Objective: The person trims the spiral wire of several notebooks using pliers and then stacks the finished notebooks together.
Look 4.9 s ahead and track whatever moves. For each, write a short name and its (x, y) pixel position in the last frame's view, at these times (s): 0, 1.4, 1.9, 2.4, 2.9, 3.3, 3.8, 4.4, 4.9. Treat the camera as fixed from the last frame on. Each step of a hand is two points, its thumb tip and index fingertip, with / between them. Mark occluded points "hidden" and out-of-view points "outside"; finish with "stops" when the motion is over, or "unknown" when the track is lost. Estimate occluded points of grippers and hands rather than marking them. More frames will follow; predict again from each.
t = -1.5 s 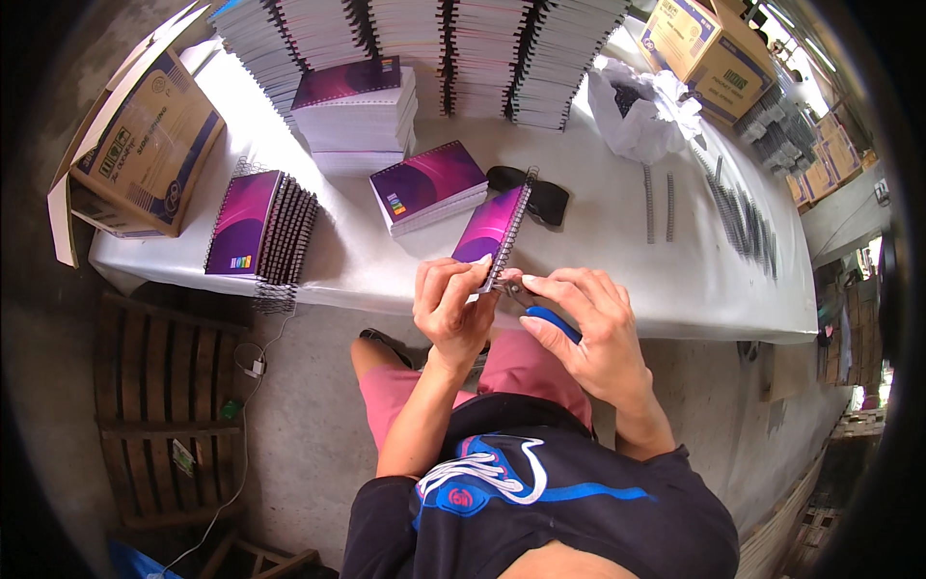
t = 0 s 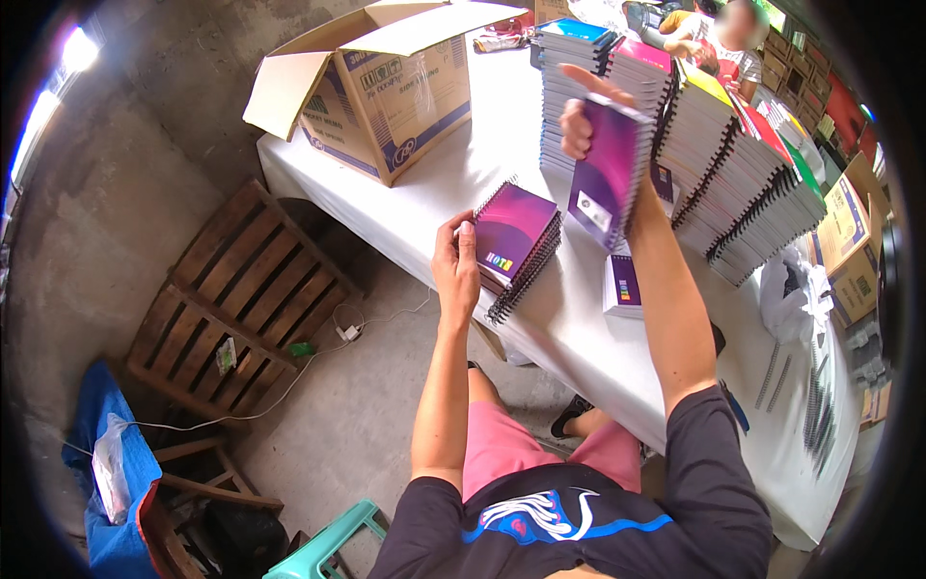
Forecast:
purple spiral notebook: (608, 171) (507, 231) stops
purple notebook: (629, 279) (629, 279) (649, 277) (646, 268) (642, 268) (670, 293) (645, 368) (640, 360) (642, 357)
black spiral wire coil: (767, 373) (767, 373) (765, 379) (703, 361) (690, 334) (713, 338) (705, 387) (708, 376) (705, 386)
left hand: (461, 225)/(463, 216) (409, 242)/(412, 219) (642, 306)/(643, 281) (626, 275)/(644, 269) (636, 291)/(651, 268) (661, 291)/(676, 247) (666, 385)/(649, 354) (667, 376)/(652, 351) (675, 379)/(660, 341)
right hand: (600, 101)/(560, 85) (601, 239)/(600, 225) (764, 365)/(781, 347) (683, 316)/(675, 297) (684, 277)/(670, 269) (687, 301)/(693, 263) (694, 387)/(692, 370) (687, 378)/(690, 364) (691, 387)/(698, 349)

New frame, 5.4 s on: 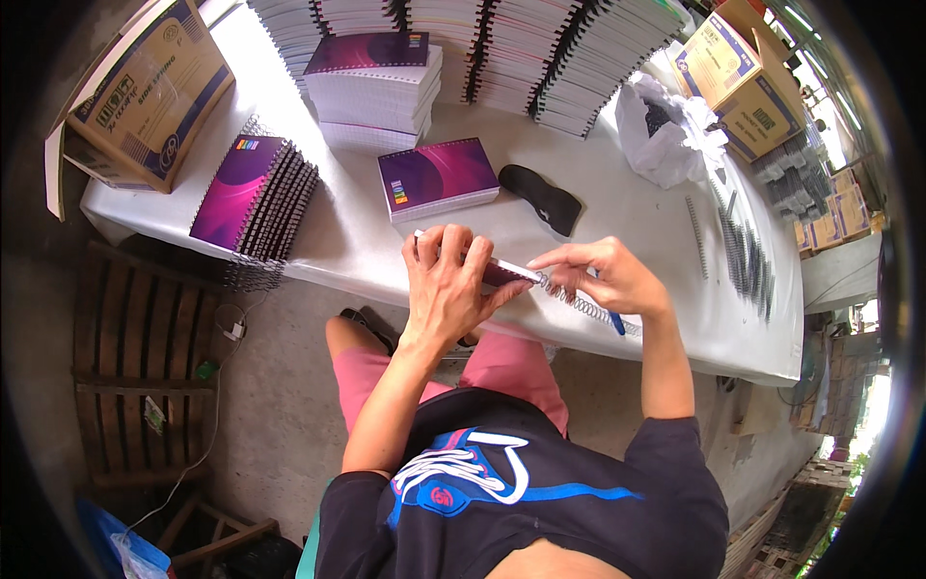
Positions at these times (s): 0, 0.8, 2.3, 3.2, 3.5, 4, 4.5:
purple notebook: (480, 268) (481, 273) (496, 262) (496, 281) (500, 284) (510, 292) (518, 295)
black rubber pad: (541, 198) (543, 188) (548, 239) (552, 272) (571, 292) (516, 281) (508, 238)
black spiral wire coil: (586, 305) (578, 307) (561, 242) (574, 315) (576, 320) (562, 318) (536, 297)
left hand: (521, 281)/(486, 251) (518, 293)/(475, 267) (523, 258)/(483, 244) (519, 303)/(490, 270) (518, 301)/(486, 256) (519, 300)/(467, 233) (521, 310)/(474, 228)
right hand: (554, 285)/(537, 265) (563, 209)/(550, 184) (546, 273)/(564, 257) (549, 272)/(550, 264) (541, 269)/(538, 261) (530, 264)/(525, 251) (510, 246)/(505, 232)

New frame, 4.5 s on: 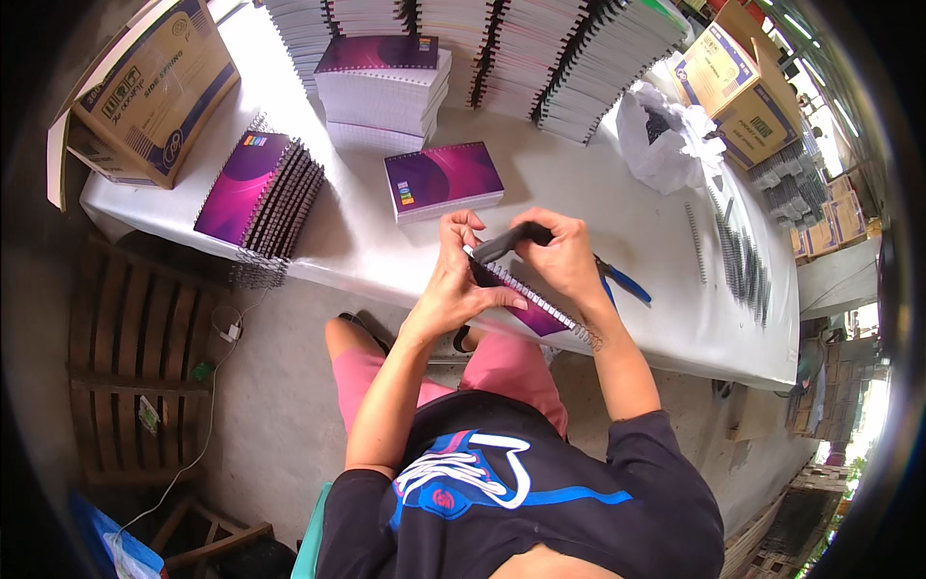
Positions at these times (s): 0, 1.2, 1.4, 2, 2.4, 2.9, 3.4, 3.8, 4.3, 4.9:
purple notebook: (521, 297) (500, 234) (493, 230) (465, 227) (306, 196) (253, 187) (238, 186) stops
purple notebook: (443, 177) (443, 177) (443, 177) (443, 177) (443, 177) (443, 177) (443, 177) (450, 163) (456, 159) (480, 213)
blue-handled pliers: (613, 281) (535, 294) (525, 305) (595, 278) (610, 280) stops
black rubber pad: (512, 240) (575, 215) stops
black spiral wire coil: (538, 300) (522, 228) (516, 224) (472, 204) (275, 175) (288, 203) (265, 192) stops
black spiral wire coil: (696, 243) (696, 243) (696, 243) (696, 243) (696, 243) (697, 242) (697, 241) (698, 240) (631, 193) (554, 200)
left hand: (524, 312)/(478, 231) (482, 269)/(487, 241) (479, 272)/(484, 246) (436, 247)/(368, 220) (248, 247)/(200, 230) (210, 209)/(213, 195) (473, 217)/(469, 170) (451, 181)/(448, 151) (453, 200)/(475, 162) (467, 244)/(473, 181)
right hand: (514, 249)/(509, 235) (520, 326)/(525, 279) (514, 333)/(518, 290) (581, 281)/(593, 255) (346, 172)/(352, 99) (269, 151)/(278, 126) (658, 195)/(674, 173) (699, 243)/(707, 237) (598, 197)/(598, 174) (498, 222)/(492, 175)

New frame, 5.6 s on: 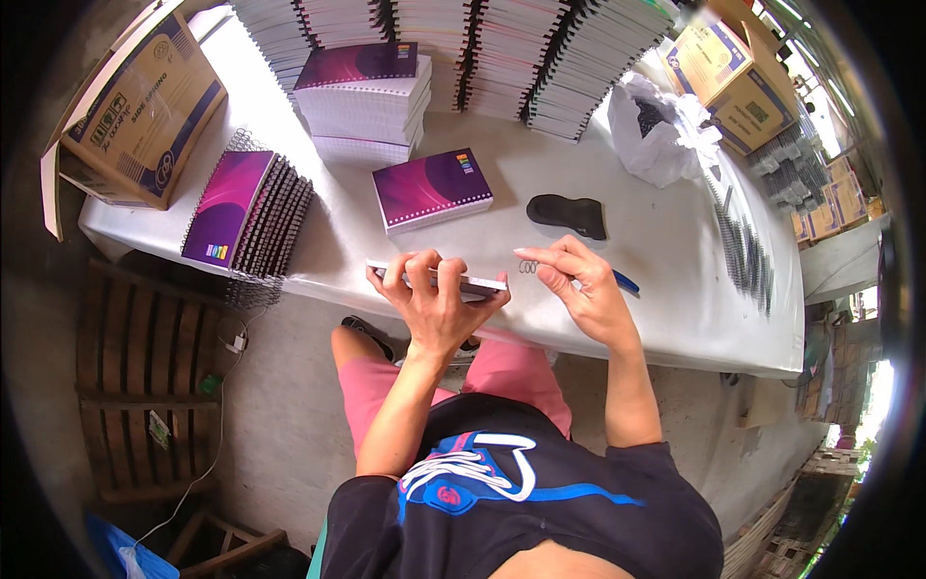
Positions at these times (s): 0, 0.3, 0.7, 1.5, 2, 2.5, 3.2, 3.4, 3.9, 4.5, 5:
purple notebook: (446, 279) (450, 279) (453, 277) (467, 285) (470, 286) (478, 274) (489, 276) (499, 278) (493, 266) (476, 242) (453, 256)
blue-handled pliers: (622, 282) (622, 282) (622, 282) (622, 282) (622, 282) (622, 282) (622, 282) (622, 282) (595, 289) (516, 331) (578, 288)
black rubber pad: (566, 214) (566, 214) (566, 214) (593, 215) (541, 297) (513, 242) (484, 265) (487, 234) (559, 218) stops
black spiral wire coil: (547, 271) (546, 276) (545, 289) (563, 297) (577, 319) (547, 286) (541, 292) (515, 279) (506, 252) (498, 234) (460, 222)
left hand: (505, 280)/(457, 269) (503, 286)/(463, 258) (511, 288)/(467, 245) (512, 298)/(468, 275) (510, 302)/(471, 277) (514, 292)/(461, 260) (511, 297)/(446, 236) (509, 291)/(447, 239) (474, 266)/(457, 258) (477, 289)/(465, 276) (421, 259)/(365, 243)
right hand: (536, 276)/(524, 257) (522, 283)/(512, 265) (532, 282)/(522, 252) (580, 243)/(565, 221) (557, 264)/(535, 267) (541, 259)/(519, 243) (491, 252)/(470, 239) (511, 233)/(494, 217) (587, 302)/(604, 268) (509, 354)/(501, 311) (578, 304)/(583, 274)

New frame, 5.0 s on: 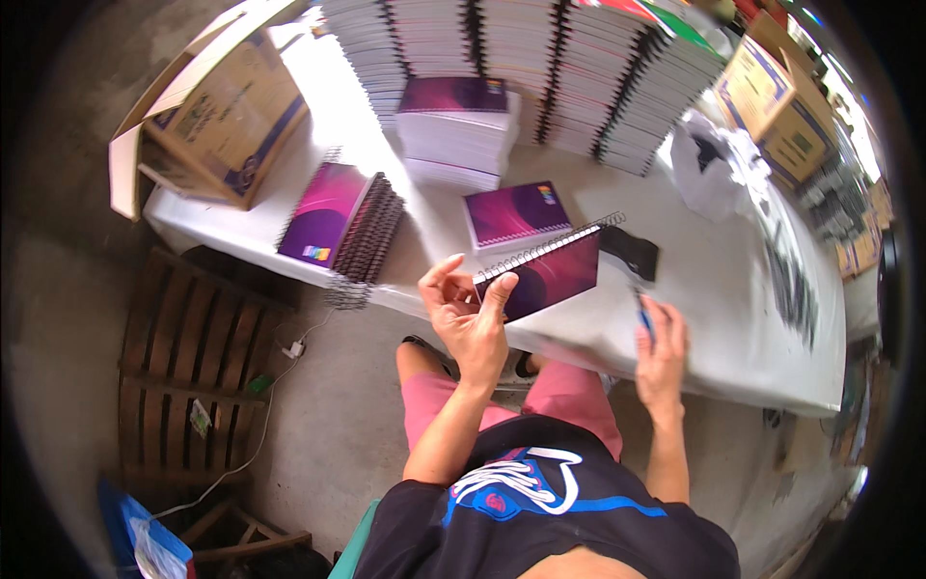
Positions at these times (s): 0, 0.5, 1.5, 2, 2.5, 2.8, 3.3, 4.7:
purple notebook: (541, 276) (340, 209) (337, 211) (331, 206) stops
purple notebook: (517, 213) (517, 213) (517, 213) (517, 213) (501, 234) (505, 277) (502, 300) (487, 189)
small stack of unbound purple notebooks: hidden hidden hidden (533, 230) (507, 251) (523, 299) (535, 306) (518, 227)
blue-handled pliers: (644, 314) (680, 310) stops
black spiral wire coil: (547, 248) (321, 172) (365, 235) (357, 215) stops
black spiral wire coil: hidden hidden hidden hidden hidden (778, 271) (812, 256) (597, 247)
left hand: (514, 277)/(464, 259) (276, 248)/(252, 235) (282, 221)/(293, 209) (565, 253)/(561, 203) (551, 253)/(516, 187) (556, 277)/(512, 223) (518, 257)/(491, 242) (472, 219)/(493, 169)
right hand: (642, 331)/(648, 303) (400, 157)/(392, 110) (339, 192)/(342, 149) (745, 250)/(766, 229) (763, 274)/(772, 265) (778, 277)/(782, 262) (806, 257)/(812, 242) (576, 244)/(568, 219)

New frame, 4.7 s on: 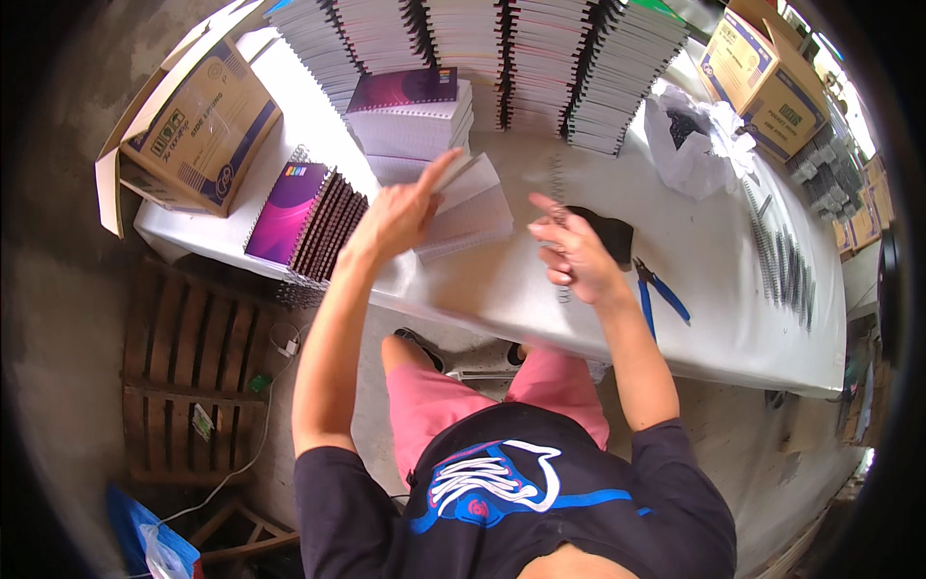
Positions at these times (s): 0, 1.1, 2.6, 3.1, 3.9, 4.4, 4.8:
purple notebook: (446, 181) (458, 183) (499, 280) (502, 282) (511, 281) (526, 301) (528, 305)
black rubber pad: (605, 234) (605, 234) (605, 234) (605, 234) (605, 234) (588, 220) (611, 231)
black spiral wire coil: (560, 232) (541, 216) (598, 271) (587, 275) (591, 295) (607, 340) (606, 338)
left hand: (431, 212)/(449, 161) (450, 225)/(465, 185) (556, 285)/(512, 275) (553, 288)/(516, 274) (551, 293)/(517, 270) (557, 313)/(517, 286) (557, 317)/(512, 290)
right hand: (535, 230)/(529, 205) (526, 230)/(513, 194) (606, 276)/(588, 251) (574, 280)/(566, 265) (575, 294)/(562, 276) (597, 244)/(581, 207) (624, 251)/(616, 230)

